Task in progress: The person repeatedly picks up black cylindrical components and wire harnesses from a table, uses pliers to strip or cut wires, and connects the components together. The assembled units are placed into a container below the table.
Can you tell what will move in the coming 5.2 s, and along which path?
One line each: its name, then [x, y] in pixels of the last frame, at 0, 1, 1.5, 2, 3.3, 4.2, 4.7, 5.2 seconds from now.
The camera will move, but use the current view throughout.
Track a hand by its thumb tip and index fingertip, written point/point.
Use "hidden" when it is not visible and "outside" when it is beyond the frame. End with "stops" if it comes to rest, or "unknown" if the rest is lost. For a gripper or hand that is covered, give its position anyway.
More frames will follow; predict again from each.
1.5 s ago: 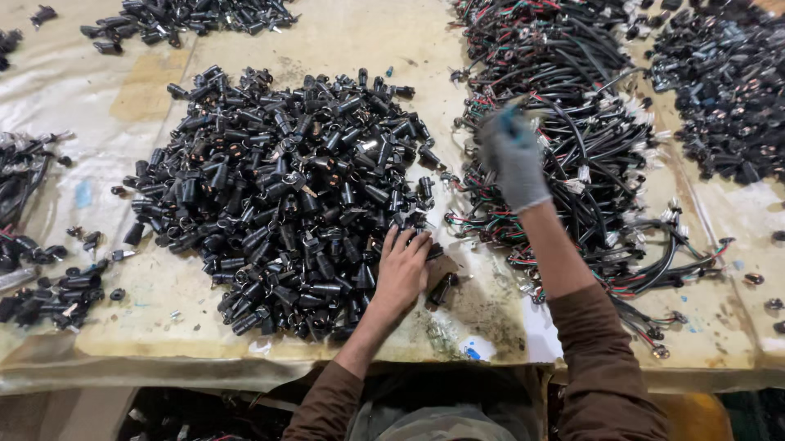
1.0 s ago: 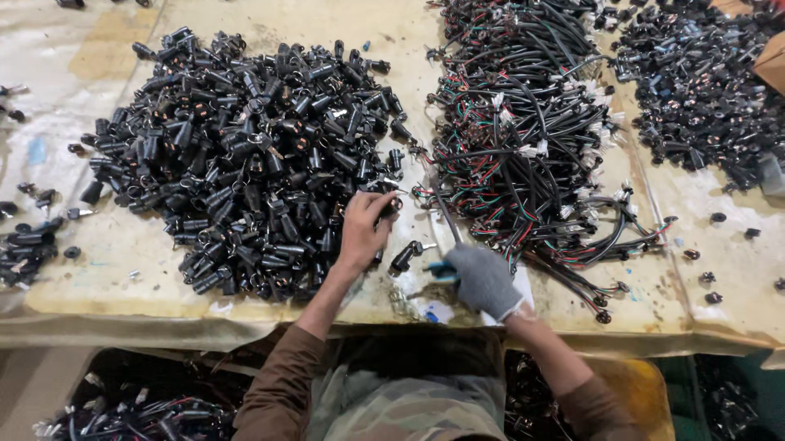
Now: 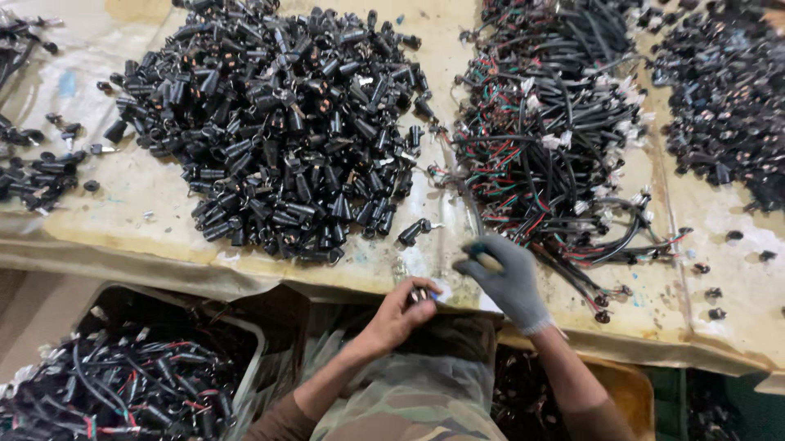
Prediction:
blue-handled pliers: [481, 255] [465, 307] [535, 331] [536, 222] [621, 190] hidden hidden [409, 286]
black cylindrical key switch: [420, 298] [417, 321] [443, 371] [388, 356] hidden hidden hidden hidden
black wire harness: [472, 214] [417, 255] [437, 295] [436, 314] [442, 350] hidden hidden hidden
bunch of wire harnesses: hidden hidden hidden [570, 91] [567, 134] hidden hidden hidden
left hand: [430, 307]/[434, 294] [429, 339]/[430, 322] [457, 388]/[449, 366] [410, 379]/[425, 369] [383, 347]/[394, 325] [412, 212]/[410, 191] unknown
right hand: [458, 265]/[470, 249] [428, 304]/[430, 289] [528, 347]/[498, 352] [519, 211]/[524, 215] [595, 180]/[613, 196] [428, 206]/[432, 191] unknown

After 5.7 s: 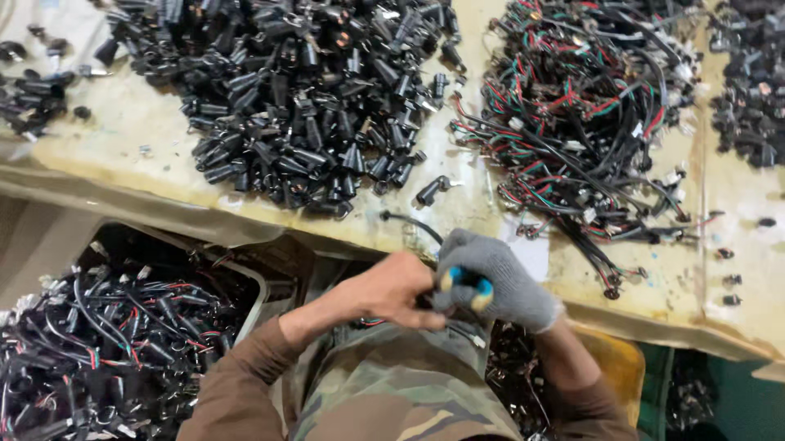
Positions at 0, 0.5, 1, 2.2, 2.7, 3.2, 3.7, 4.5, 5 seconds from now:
blue-handled pliers: [466, 285] [546, 316] [472, 93] [462, 240] [454, 325] [471, 315] [464, 311] [532, 255] [460, 148]
black cylindrical key switch: [426, 299] [447, 348] [373, 332] hidden hidden hidden hidden hidden hidden
black wire harness: [420, 227] [445, 266] [433, 343] hidden hidden hidden hidden hidden hidden
black cylindrical key switch: hidden hidden hidden [416, 254] [418, 317] [418, 313] [414, 314] [397, 360] hidden
black wire harness: hidden hidden hidden [490, 193] [396, 255] [400, 256] [425, 246] [436, 295] [413, 330]
left hand: [435, 317]/[432, 293] [461, 362]/[455, 344] [381, 351]/[395, 333] [413, 247]/[426, 241] [437, 345]/[438, 316] [434, 344]/[438, 311] [430, 332]/[426, 314] [404, 379]/[415, 364] [418, 270]/[409, 262]
right hand: [431, 293]/[437, 273] [542, 320]/[506, 332] [454, 109]/[480, 96] [458, 233]/[466, 227] [443, 336]/[438, 323] [434, 320]/[433, 314] [433, 315]/[439, 307] [506, 247]/[507, 253] [463, 147]/[460, 137]

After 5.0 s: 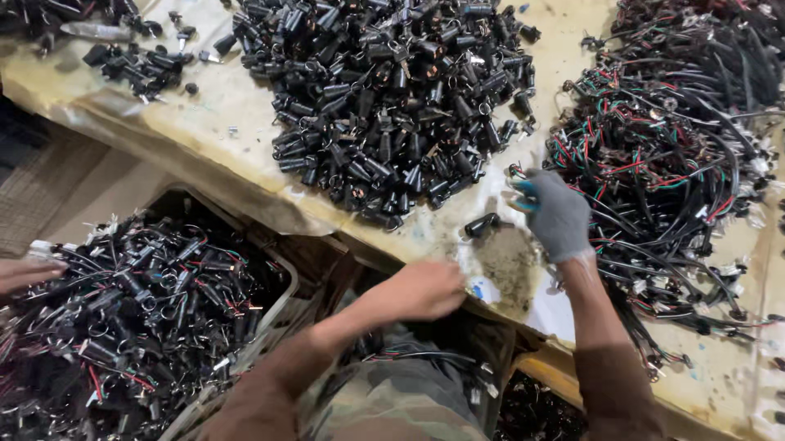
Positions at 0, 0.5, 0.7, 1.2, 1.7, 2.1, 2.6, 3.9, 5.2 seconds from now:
blue-handled pliers: [524, 196] [513, 281] [482, 270] [475, 271] [557, 264] [545, 336] [512, 375] [549, 192] [593, 202]
black cylindrical key switch: [481, 225] [446, 219] [442, 218] [445, 226] [450, 233] [472, 308] [476, 377] hidden hidden
black wire harness: hidden hidden [528, 240] [526, 252] [509, 266] [509, 240] [502, 292] [447, 358] [462, 356]
left hand: [455, 301]/[447, 291] [465, 229]/[452, 212] [465, 221]/[446, 209] [452, 226]/[450, 222] [471, 242]/[468, 235] [486, 332]/[494, 314] [476, 401]/[484, 385] [391, 362]/[410, 355] [512, 187]/[523, 167]
right hand: [527, 196]/[526, 186] [503, 269]/[500, 261] [471, 278]/[482, 264] [476, 285]/[481, 261] [489, 272]/[501, 263] [507, 318]/[518, 310] [478, 388]/[489, 366] [554, 196]/[563, 189] [589, 191]/[608, 188]

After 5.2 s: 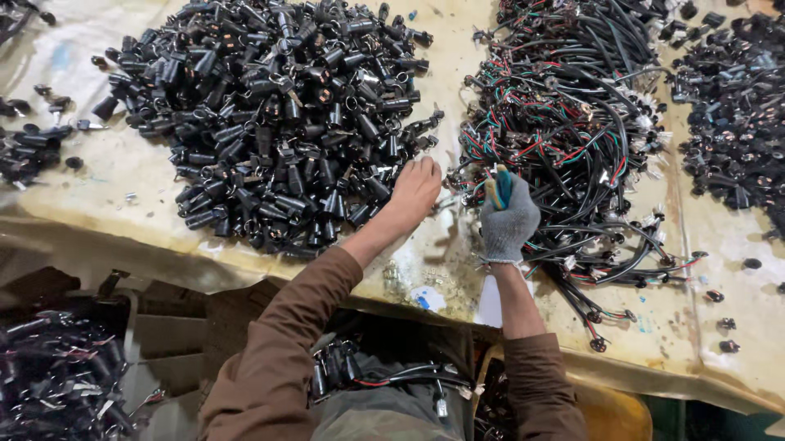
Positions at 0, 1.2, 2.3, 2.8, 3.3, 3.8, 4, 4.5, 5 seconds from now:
blue-handled pliers: [498, 189] [504, 216] [437, 279] [427, 268] [422, 356] [508, 374] [511, 378] [488, 262] [457, 275]
black cylindrical key switch: [421, 157] [348, 363] [367, 327] [382, 325] [393, 353] [420, 403] [417, 402] [357, 369] hidden
black wire harness: hidden hidden [450, 224] [418, 216] [380, 274] [425, 310] [428, 313] [405, 372] [390, 379]
left hand: [429, 188]/[434, 166] [369, 374]/[363, 348] [362, 319]/[375, 326] [400, 348]/[400, 329] [412, 377]/[418, 357] [432, 414]/[441, 390] [437, 417]/[443, 395] [351, 391]/[372, 366] [383, 222]/[388, 212]
right hand: [492, 179]/[508, 173] [512, 193]/[521, 190] [441, 285]/[437, 271] [422, 276]/[427, 263] [410, 356]/[408, 340] [518, 394]/[481, 390] [494, 387]/[466, 397] [495, 264]/[497, 248] [456, 280]/[462, 259]

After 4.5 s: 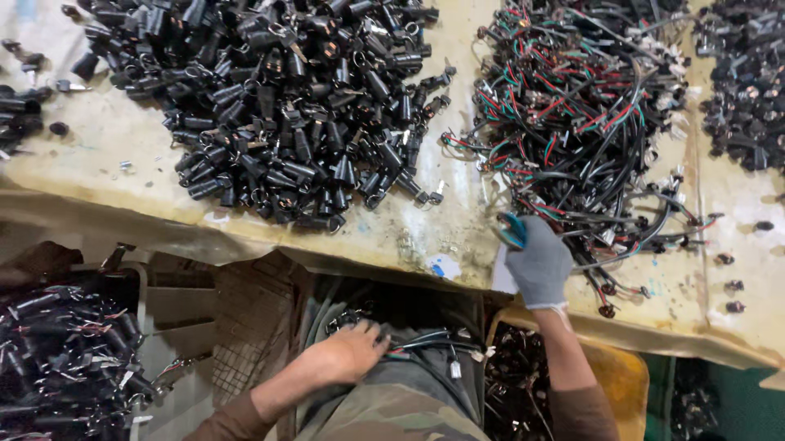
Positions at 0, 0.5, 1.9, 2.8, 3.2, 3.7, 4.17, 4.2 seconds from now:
blue-handled pliers: [512, 232] [481, 245] [460, 310] [545, 324] [517, 197] [515, 228] [469, 251] [468, 254]
black wire harness: [427, 341] [412, 347] hidden hidden hidden hidden hidden hidden
black cylindrical key switch: hidden [401, 159] [422, 312] [457, 355] [374, 335] hidden hidden hidden
black wire harness: hidden [487, 211] [456, 232] [483, 256] [429, 351] [427, 342] hidden hidden
black cylindrical key switch: hidden hidden hidden hidden hidden [424, 92] [447, 212] [450, 237]
black wire harness: hidden hidden hidden hidden hidden [584, 167] [535, 192] [532, 196]
left hand: [373, 358]/[393, 334] [403, 190]/[409, 179] [436, 336]/[448, 311] [475, 368]/[472, 349] [382, 367]/[389, 340] [445, 116]/[448, 100] [461, 227]/[455, 210] [462, 249]/[459, 231]
right hand: [519, 234]/[522, 218] [479, 250]/[487, 229] [439, 301]/[445, 292] [526, 319]/[506, 338] [525, 199]/[533, 192] [510, 230]/[512, 217] [474, 259]/[470, 236] [477, 257]/[468, 236]

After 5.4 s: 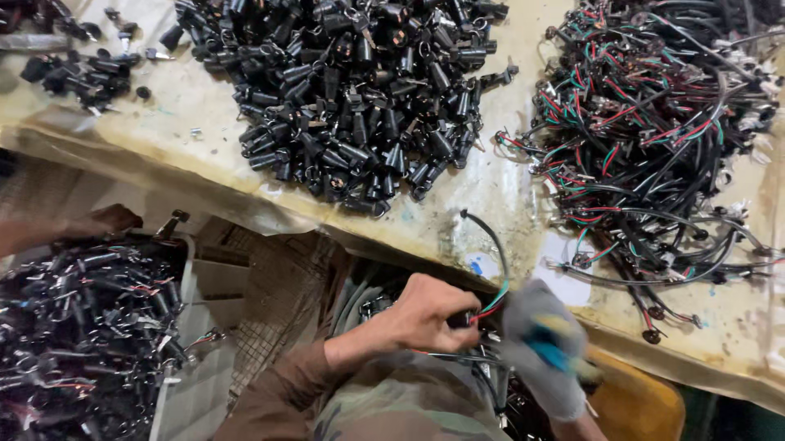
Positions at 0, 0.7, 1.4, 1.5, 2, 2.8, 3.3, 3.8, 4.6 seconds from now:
blue-handled pliers: [549, 343] [560, 218] [484, 261] [490, 255] [492, 242] [511, 293] [494, 326] [579, 355] [602, 192]
black cylindrical key switch: [459, 318] [393, 360] hidden hidden hidden hidden hidden hidden hidden
black wire harness: [498, 255] [435, 392] [458, 334] hidden hidden hidden hidden hidden hidden
black cylindrical key switch: hidden hidden hidden [496, 64] [494, 86] [432, 288] [445, 327] [464, 365] hidden
black wire harness: hidden hidden [532, 218] [537, 210] [538, 192] [491, 198] [445, 253] [465, 287] [456, 336]
left hand: [476, 337]/[468, 319] [410, 383]/[436, 371] [490, 131]/[485, 123] [505, 89]/[511, 73] [507, 96]/[505, 67] [434, 284]/[448, 289] [453, 352]/[458, 336] [476, 386]/[483, 360] [422, 320]/[421, 305]
right hand: [497, 331]/[516, 331] [534, 210]/[534, 221] [486, 257]/[485, 242] [486, 257]/[489, 242] [487, 251]/[501, 238] [502, 284]/[494, 268] [455, 323]/[461, 313] [558, 368]/[530, 367] [578, 193]/[584, 184]

